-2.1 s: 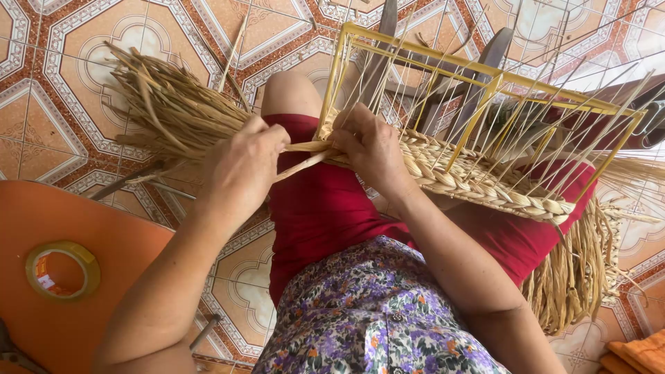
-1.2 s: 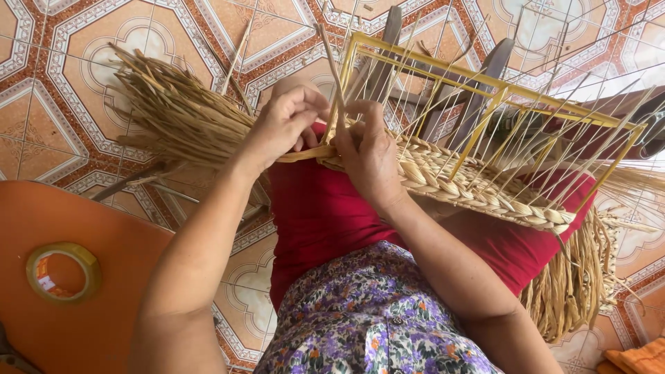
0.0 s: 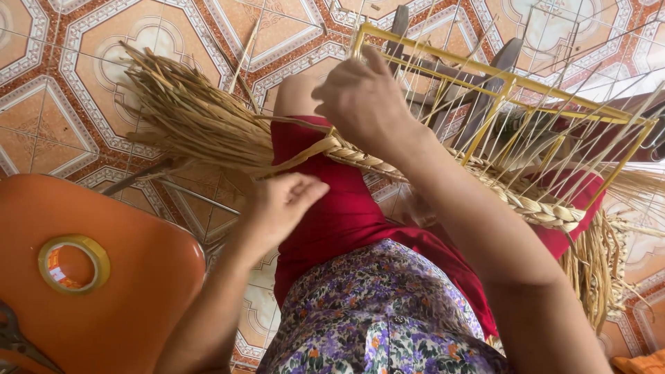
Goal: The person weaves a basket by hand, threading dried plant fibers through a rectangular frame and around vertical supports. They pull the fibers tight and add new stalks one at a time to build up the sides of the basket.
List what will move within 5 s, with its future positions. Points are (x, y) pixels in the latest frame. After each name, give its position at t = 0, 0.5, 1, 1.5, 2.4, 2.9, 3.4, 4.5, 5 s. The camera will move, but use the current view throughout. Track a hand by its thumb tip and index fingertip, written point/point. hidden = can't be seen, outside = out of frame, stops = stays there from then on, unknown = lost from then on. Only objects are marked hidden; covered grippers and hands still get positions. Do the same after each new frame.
woven basket with yellow rectangular frame: (480, 149) (480, 150) (483, 151) (485, 153) (482, 151) (482, 147) (479, 152) (456, 138) (463, 146)
short dried fiber strand: (303, 111) (277, 101) (300, 146) (296, 149) (277, 128) hidden hidden hidden hidden
long dried fiber strand: (291, 163) (267, 135) (308, 77) (352, 66) (397, 95) (371, 176) (389, 248) stops
left hand: (325, 188)/(316, 184) (312, 150)/(315, 145) (314, 123)/(317, 121) (331, 122)/(336, 114) (324, 126)/(335, 136) (341, 140)/(342, 134) (337, 136)/(340, 133) (307, 125)/(319, 132) (323, 138)/(326, 142)
right hand: (317, 108)/(321, 98) (311, 97)/(327, 110) (317, 144)/(309, 133) (357, 116)/(354, 94) (374, 145)/(379, 125) (390, 216)/(380, 205) (362, 139)/(361, 113) (461, 175)/(466, 160) (567, 233)/(567, 231)

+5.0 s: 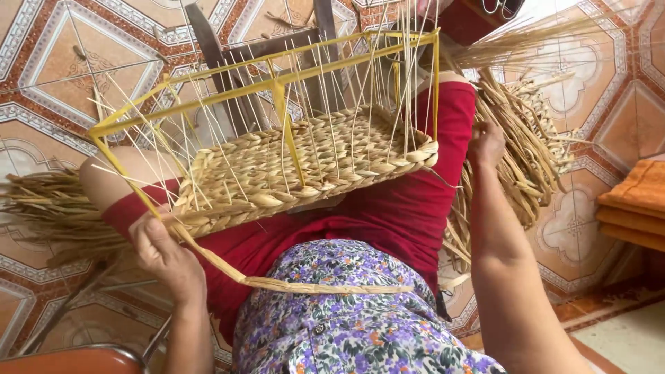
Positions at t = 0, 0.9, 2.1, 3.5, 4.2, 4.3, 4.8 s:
woven basket with yellow rectangular frame: (291, 140) (245, 170) (256, 161) (272, 150) (260, 157) stops
long dried fiber strand: (265, 284) (265, 284) (265, 284) (276, 239) hidden hidden hidden
long dried fiber stalk: hidden (276, 256) (317, 211) (287, 147) (296, 194) (322, 228) hidden
left hand: (149, 221)/(167, 214) (229, 279)/(235, 261) (159, 247)/(142, 247) (188, 204)/(195, 200) (178, 201)/(164, 198) (184, 198)/(184, 194) (184, 212)/(170, 204)
right hand: (478, 128)/(477, 126) (311, 247)/(302, 236) (168, 216)/(171, 204) (208, 208)/(194, 180) (225, 243)/(217, 206) (231, 225)/(222, 208) (220, 201)/(207, 197)

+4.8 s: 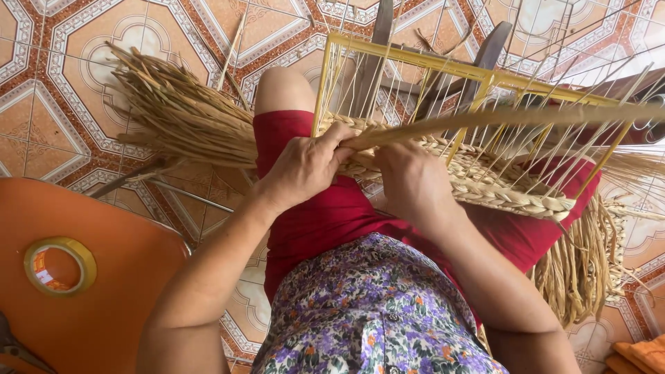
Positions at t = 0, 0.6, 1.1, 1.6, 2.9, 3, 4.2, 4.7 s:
left hand: (350, 148)/(348, 135) (365, 148)/(366, 142) (352, 125)/(347, 118) (375, 160)/(381, 151) (364, 121)/(359, 123) (378, 136)/(373, 120) (393, 156)/(395, 155) (391, 133)/(381, 129)
right hand: (383, 156)/(376, 147) (398, 168)/(401, 149) (393, 167)/(404, 165) (418, 166)/(411, 163) (427, 177)/(436, 164) (405, 183)/(418, 172) (467, 171)/(457, 156) (445, 192)/(454, 184)

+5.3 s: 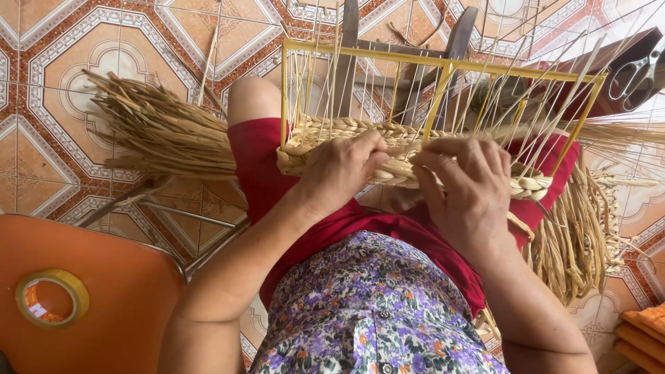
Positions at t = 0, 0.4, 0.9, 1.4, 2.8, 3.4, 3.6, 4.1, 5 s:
left hand: (386, 154)/(378, 153) (374, 146)/(372, 142) (396, 142)/(395, 147) (399, 147)/(393, 141) (411, 146)/(406, 155) (417, 170)/(414, 166) (408, 156)/(398, 154) (409, 152)/(414, 150) (401, 177)/(402, 141)
right hand: (415, 163)/(420, 154) (402, 152)/(403, 149) (431, 172)/(444, 165) (418, 202)/(428, 191) (448, 186)/(456, 177) (461, 145)/(453, 148) (426, 129)/(423, 109) (440, 137)/(440, 117) (633, 210)/(629, 204)

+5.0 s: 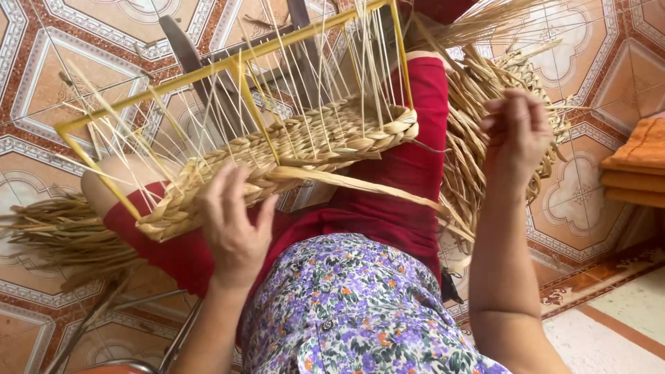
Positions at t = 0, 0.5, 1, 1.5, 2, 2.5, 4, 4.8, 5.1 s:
long dried fiber stalk: hidden (471, 96) (542, 153) (319, 165) (385, 165) (389, 173) hidden hidden hidden
left hand: (278, 191)/(243, 166) (262, 196)/(252, 176) (260, 198)/(257, 189) (287, 178)/(281, 174) (266, 154)/(266, 152) (272, 153)/(268, 149) (285, 162)/(280, 156) (291, 139)/(300, 140) (288, 137)/(300, 141)
right hand: (510, 100)/(505, 96) (457, 115)/(458, 114) (609, 85)/(565, 80) (318, 175)/(315, 152) (295, 173)/(292, 162) (285, 156)/(292, 147) (295, 134)/(288, 123) (380, 146)/(385, 134) (371, 154)/(380, 143)

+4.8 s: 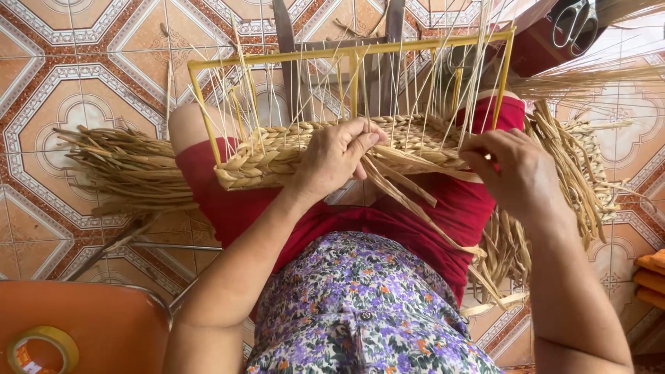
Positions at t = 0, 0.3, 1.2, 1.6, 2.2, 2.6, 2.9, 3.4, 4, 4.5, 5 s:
left hand: (376, 134)/(381, 137) (373, 132)/(380, 139) (383, 156)/(369, 123) (397, 146)/(394, 142) (369, 134)/(365, 133) (411, 165)/(404, 156) (393, 149)/(394, 146) (403, 150)/(404, 149) (398, 150)/(396, 125) (427, 161)/(415, 156) (414, 148)/(401, 117)
right hand: (454, 164)/(461, 155) (441, 170)/(452, 162) (395, 141)/(394, 131) (432, 162)/(424, 152) (429, 180)/(439, 162) (432, 174)/(428, 164) (407, 143)/(407, 130) (459, 168)/(460, 142) (433, 189)/(456, 154) (439, 163)/(440, 152) (427, 146)/(424, 132)

